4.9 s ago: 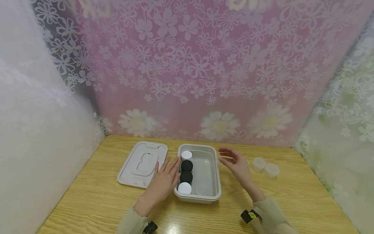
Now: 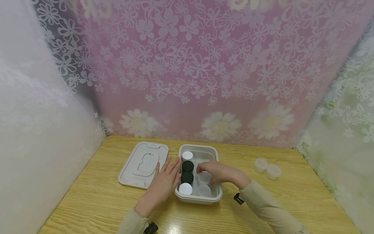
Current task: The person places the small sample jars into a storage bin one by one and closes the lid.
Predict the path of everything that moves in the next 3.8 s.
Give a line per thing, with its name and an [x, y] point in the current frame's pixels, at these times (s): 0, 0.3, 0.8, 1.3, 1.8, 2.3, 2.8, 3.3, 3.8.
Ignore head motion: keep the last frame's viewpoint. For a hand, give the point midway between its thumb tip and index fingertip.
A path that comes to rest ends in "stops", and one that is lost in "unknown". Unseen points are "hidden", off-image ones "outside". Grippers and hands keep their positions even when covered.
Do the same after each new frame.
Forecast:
small translucent jar: [273, 172] [273, 172] [273, 172] [273, 172] [273, 172] [273, 172] [273, 171] [274, 171] [271, 163]
right hand: [208, 178] [206, 172] [220, 155] [240, 153] [268, 154] [278, 158] [277, 166] [277, 167] [274, 161]

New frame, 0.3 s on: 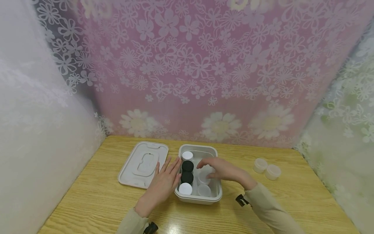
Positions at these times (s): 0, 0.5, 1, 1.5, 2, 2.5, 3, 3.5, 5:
small translucent jar: [273, 172] [273, 172] [273, 172] [273, 172] [273, 172] [273, 171] [273, 171] [271, 163] [230, 152]
right hand: [206, 173] [220, 155] [240, 153] [268, 154] [278, 159] [277, 166] [277, 167] [274, 162] [233, 150]

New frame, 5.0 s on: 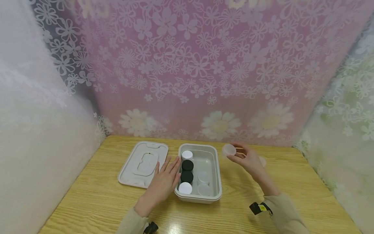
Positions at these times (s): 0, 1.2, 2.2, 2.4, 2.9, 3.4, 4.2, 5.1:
small translucent jar: [229, 151] [206, 159] [204, 166] stops
right hand: [233, 149] [209, 157] [208, 166] [208, 166] [207, 151] [229, 141] [261, 148] [263, 161]

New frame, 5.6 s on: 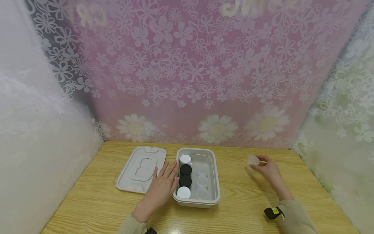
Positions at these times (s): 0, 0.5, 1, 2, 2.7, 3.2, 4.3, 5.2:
small translucent jar: [253, 162] [245, 157] [234, 153] [210, 150] [204, 156] [203, 158] stops
right hand: [256, 160] [248, 155] [237, 151] [213, 149] [208, 156] [207, 157] [206, 159] [207, 162]

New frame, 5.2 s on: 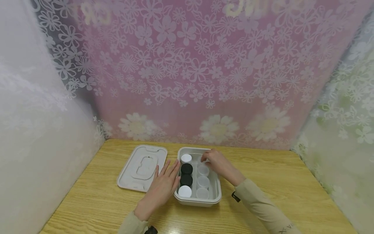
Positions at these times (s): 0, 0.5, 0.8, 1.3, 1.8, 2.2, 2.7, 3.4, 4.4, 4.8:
white plastic bin lid: [143, 168] [143, 168] [143, 168] [143, 168] [143, 168] [143, 168] [143, 168] [136, 167] [146, 153] [158, 150]
right hand: [208, 162] [206, 152] [205, 154] [185, 162] [151, 174] [156, 174] [161, 176] [154, 174] [168, 160] [182, 156]

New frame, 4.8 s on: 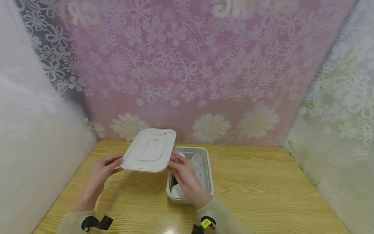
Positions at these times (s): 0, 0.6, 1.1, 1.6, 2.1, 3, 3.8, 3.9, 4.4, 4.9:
white plastic bin lid: [150, 150] [166, 145] [177, 145] [187, 150] [188, 143] [189, 139] [190, 143] [191, 144] [192, 151] [189, 155]
left hand: [128, 156] [146, 153] [160, 153] [170, 156] [171, 152] [171, 143] [174, 143] [174, 145] [174, 151] [172, 155]
right hand: [174, 156] [190, 151] [203, 150] [210, 148] [213, 141] [215, 139] [217, 144] [218, 145] [217, 146] [214, 150]

